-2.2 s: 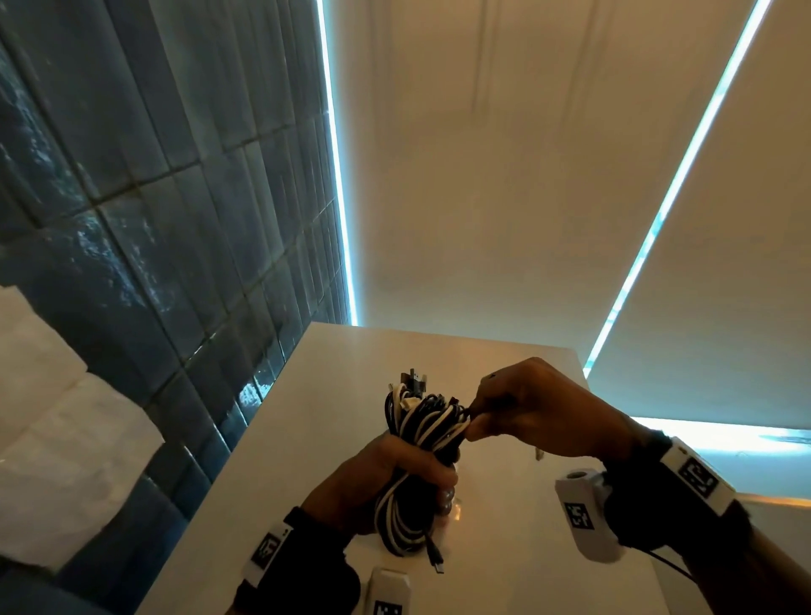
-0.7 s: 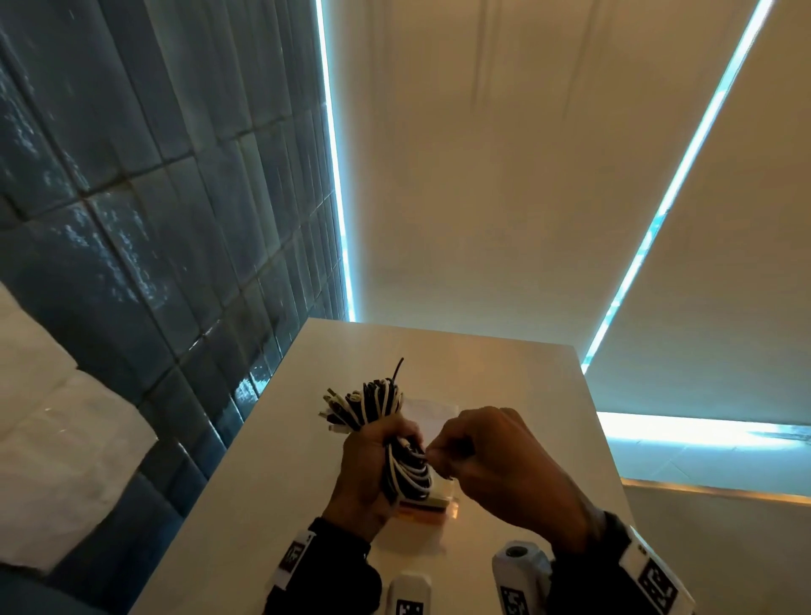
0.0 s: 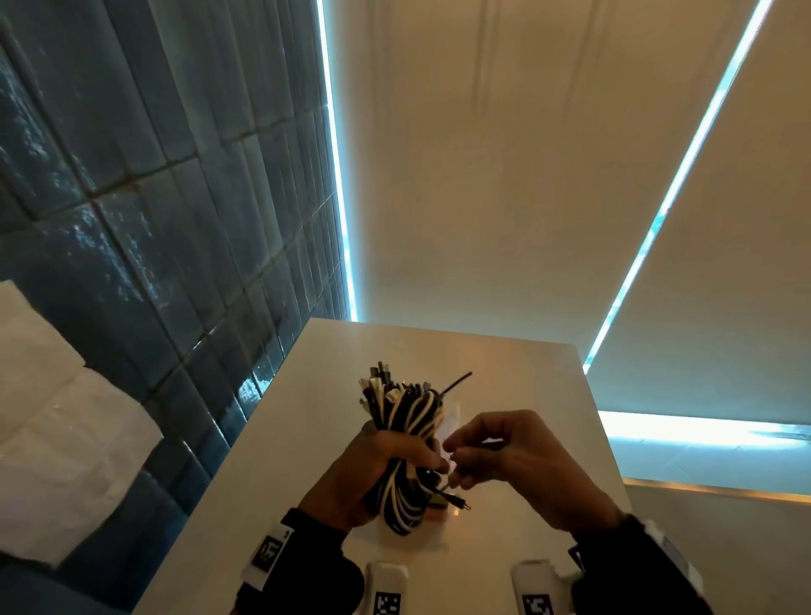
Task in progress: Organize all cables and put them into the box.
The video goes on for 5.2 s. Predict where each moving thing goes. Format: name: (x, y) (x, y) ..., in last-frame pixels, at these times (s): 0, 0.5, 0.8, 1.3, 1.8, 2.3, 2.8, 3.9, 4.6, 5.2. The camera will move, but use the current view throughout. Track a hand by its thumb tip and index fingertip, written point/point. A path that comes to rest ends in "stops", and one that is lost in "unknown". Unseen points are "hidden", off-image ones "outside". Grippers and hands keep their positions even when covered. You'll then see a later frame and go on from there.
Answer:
bundle of black and white cables: (405, 450) (411, 464) (436, 470) (431, 473) (378, 468) (307, 523) (305, 550) (359, 588) (379, 608) (393, 553)
orange plastic drawer: (437, 514) (437, 514) (437, 514) (437, 514) (437, 514) (437, 514) (409, 509) (398, 525) (398, 525) (402, 532)
left hand: (440, 464)/(439, 453) (451, 473)/(453, 452) (480, 496)/(479, 451) (471, 529)/(471, 478) (405, 514)/(415, 466) (330, 567)/(326, 541) (318, 591)/(319, 534) (344, 590)/(366, 553) (374, 561)/(372, 555) (363, 564)/(345, 533)
right hand: (457, 455)/(450, 449) (454, 433)/(472, 405) (429, 457)/(411, 405) (406, 461)/(402, 395) (410, 455)/(397, 394) (407, 526)/(402, 529) (410, 525)/(408, 523) (392, 519)/(371, 561) (349, 597)/(340, 578) (374, 550)/(370, 558)

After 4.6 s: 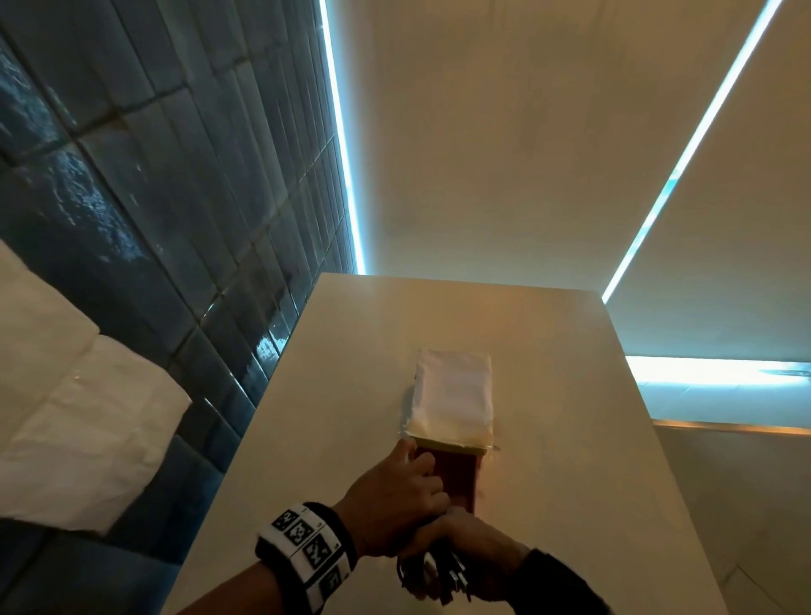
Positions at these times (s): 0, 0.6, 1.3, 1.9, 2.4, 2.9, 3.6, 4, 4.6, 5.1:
bundle of black and white cables: (435, 564) (440, 510) (438, 490) (441, 487) stops
left hand: (425, 521)/(421, 515) (405, 518)/(383, 489) (425, 502)/(426, 503) (417, 499)/(406, 471) (418, 507)/(419, 488) (431, 520)/(422, 508) (457, 523)/(435, 495) (449, 528)/(432, 504) (423, 499)/(421, 495) (446, 524)/(427, 490)
right hand: (404, 556)/(393, 537) (420, 508)/(417, 516) (423, 485)/(428, 485) (444, 471)/(445, 484) (460, 505)/(473, 508) (472, 499)/(472, 502) (455, 498)/(471, 521) (455, 511)/(466, 518) (462, 494)/(469, 511) (466, 496)/(472, 507)

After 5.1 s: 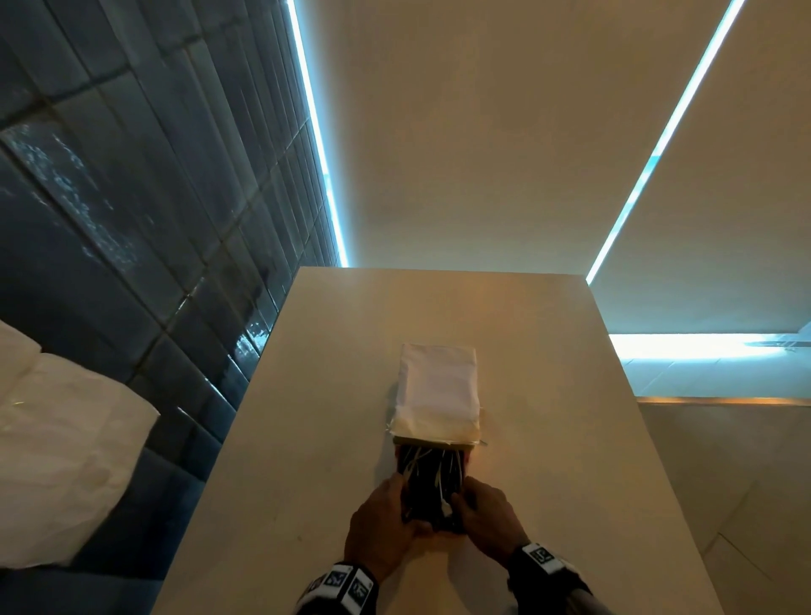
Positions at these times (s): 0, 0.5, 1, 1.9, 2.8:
bundle of black and white cables: (431, 484) (432, 482) (431, 479) (430, 457) hidden
orange plastic drawer: (432, 493) (432, 490) (431, 488) (431, 472) (432, 461)
left hand: (434, 525)/(414, 490) (439, 525)/(423, 480) (432, 515)/(424, 476) (422, 460)/(395, 455) (414, 454)/(399, 433)
right hand: (453, 495)/(460, 505) (441, 512)/(450, 504) (442, 505)/(447, 491) (460, 461)/(462, 477) (448, 469)/(463, 441)

